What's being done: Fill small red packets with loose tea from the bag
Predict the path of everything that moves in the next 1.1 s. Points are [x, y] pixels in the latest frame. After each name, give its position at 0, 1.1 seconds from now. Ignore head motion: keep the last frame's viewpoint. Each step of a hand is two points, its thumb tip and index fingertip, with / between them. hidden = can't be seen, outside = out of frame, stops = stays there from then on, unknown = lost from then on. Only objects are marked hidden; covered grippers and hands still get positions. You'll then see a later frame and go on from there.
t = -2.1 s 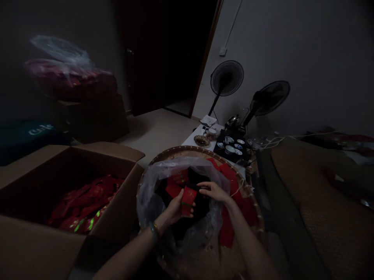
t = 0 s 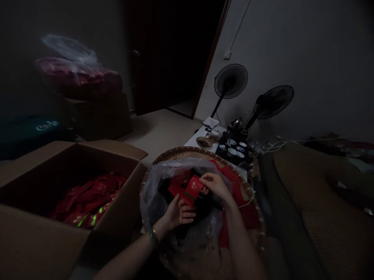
small red packet: [192, 191] [183, 196]
left hand: [180, 193]/[192, 201] [182, 195]/[179, 187]
right hand: [196, 179]/[198, 181] [192, 198]/[189, 200]

